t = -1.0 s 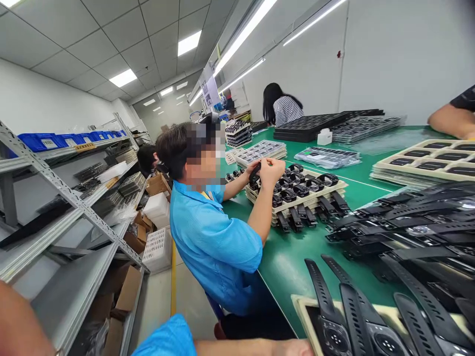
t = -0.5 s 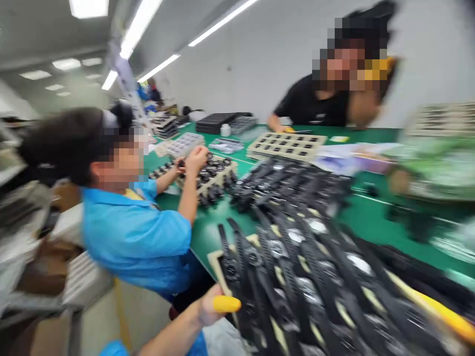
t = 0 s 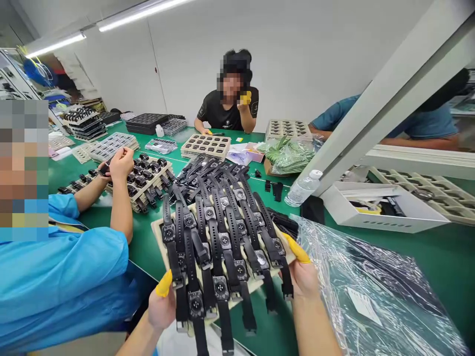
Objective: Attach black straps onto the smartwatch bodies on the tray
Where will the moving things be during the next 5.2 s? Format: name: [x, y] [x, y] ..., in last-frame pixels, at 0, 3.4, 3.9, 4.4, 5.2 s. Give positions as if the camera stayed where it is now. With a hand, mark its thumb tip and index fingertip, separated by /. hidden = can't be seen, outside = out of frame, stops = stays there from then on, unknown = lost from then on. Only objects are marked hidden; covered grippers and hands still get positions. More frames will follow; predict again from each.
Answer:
beige tray of strapped smartwatches: [223, 242] [223, 170] stops
left hand: [174, 276]/[181, 272] [184, 151]/[184, 155] [187, 153]/[187, 156] unknown
right hand: [287, 239]/[279, 232] [242, 241]/[242, 241] [242, 246]/[240, 243] stops

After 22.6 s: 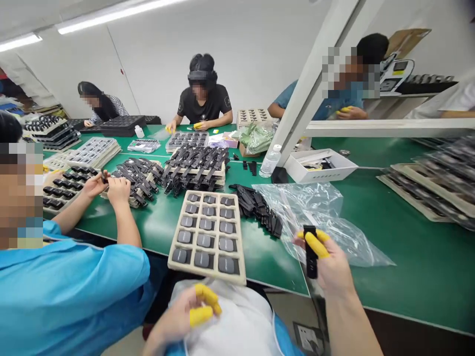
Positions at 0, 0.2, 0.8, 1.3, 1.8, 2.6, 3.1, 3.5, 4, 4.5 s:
handful of black straps: [311, 252] [320, 266] [363, 343] [259, 195] [251, 198] [254, 197] [251, 198] [250, 200] stops
black smartwatch body: [227, 201] [227, 201] [231, 198] [230, 199] [240, 192] [241, 191] [241, 192] [240, 195] stops
right hand: [302, 232]/[300, 231] [323, 253]/[316, 247] [395, 328]/[378, 350] [258, 181]/[254, 193] [247, 190]/[243, 198] stops

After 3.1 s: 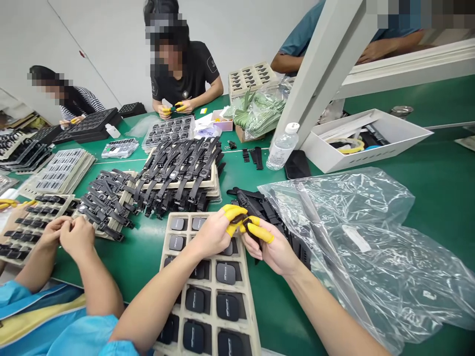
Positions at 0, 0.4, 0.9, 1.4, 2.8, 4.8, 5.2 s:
handful of black straps: [253, 234] [252, 239] [255, 241] [254, 242] [263, 236] [260, 237] [284, 264]
black smartwatch body: [237, 219] [238, 223] [237, 222] [236, 222] [234, 219] [244, 219] [207, 215]
left hand: [232, 224]/[248, 214] [229, 228]/[249, 217] [236, 227]/[245, 213] [237, 229]/[244, 215] [240, 219]/[243, 206] [237, 229]/[248, 203] [198, 218]/[205, 218]
right hand: [247, 225]/[245, 232] [245, 226]/[243, 235] [246, 222]/[248, 232] [245, 223]/[244, 231] [254, 222]/[252, 226] [253, 230]/[257, 230] [253, 234]/[248, 235]

